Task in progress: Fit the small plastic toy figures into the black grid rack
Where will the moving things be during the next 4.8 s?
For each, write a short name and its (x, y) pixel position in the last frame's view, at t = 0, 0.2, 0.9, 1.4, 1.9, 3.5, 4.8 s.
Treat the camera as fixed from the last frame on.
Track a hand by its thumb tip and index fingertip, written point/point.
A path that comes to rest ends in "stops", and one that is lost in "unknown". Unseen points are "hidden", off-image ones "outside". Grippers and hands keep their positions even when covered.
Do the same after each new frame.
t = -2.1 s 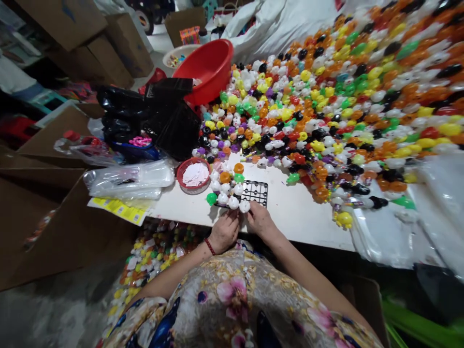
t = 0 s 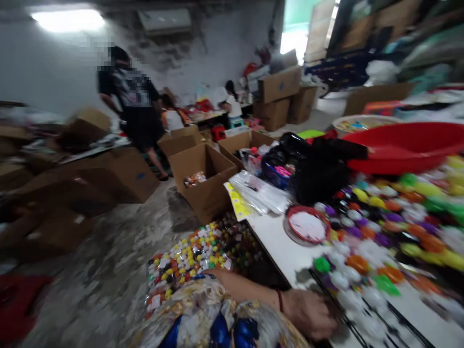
white plastic toy figure: (376, 327) (376, 327) outside (405, 345) hidden hidden hidden
left hand: (329, 328)/(323, 322) (328, 331)/(329, 329) (323, 322)/(350, 330) (337, 338)/(372, 344) outside (390, 347)/(439, 341) (386, 345)/outside

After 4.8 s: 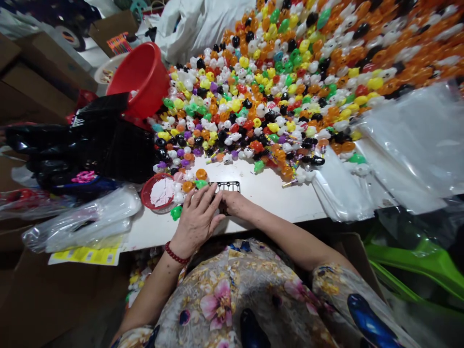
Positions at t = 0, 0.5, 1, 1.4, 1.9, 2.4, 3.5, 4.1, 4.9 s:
orange plastic toy figure: hidden hidden (284, 179) (265, 194) (239, 189) (222, 175) hidden hidden hidden
white plastic toy figure: (303, 177) (303, 177) (303, 177) (303, 177) (303, 177) (303, 177) (303, 177) (264, 180) (223, 183)
left hand: (219, 211)/(224, 192) (219, 211)/(223, 194) (228, 222)/(236, 207) (249, 212)/(251, 211) (250, 208)/(246, 212) (207, 216)/(213, 209) (206, 204)/(212, 183) (209, 204)/(217, 189) (209, 205)/(215, 185)
right hand: (219, 205)/(213, 204) (258, 184)/(256, 178) (280, 181)/(279, 171) (265, 202)/(262, 185) (236, 210)/(239, 204) (225, 188)/(222, 189) (211, 185)/(202, 186) (287, 185)/(290, 187) (218, 190)/(217, 186)

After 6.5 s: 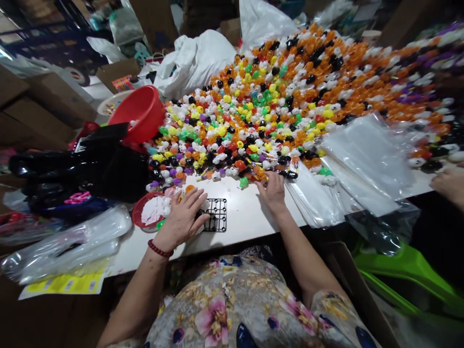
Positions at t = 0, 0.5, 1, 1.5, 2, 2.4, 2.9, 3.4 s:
orange plastic toy figure: (262, 177) (240, 177) (208, 193) (207, 196) hidden hidden hidden hidden
left hand: (207, 212)/(208, 196) (202, 207)/(205, 197) (195, 195)/(194, 177) (196, 198)/(200, 187) (197, 200)/(202, 185) (199, 201)/(205, 192) (202, 208)/(207, 195) (201, 221)/(206, 201)
right hand: (256, 181)/(259, 174) (238, 182)/(239, 172) (210, 198)/(208, 191) (207, 204)/(200, 196) (206, 205)/(196, 201) (208, 204)/(200, 199) (249, 173)/(245, 174) (228, 198)/(227, 198)

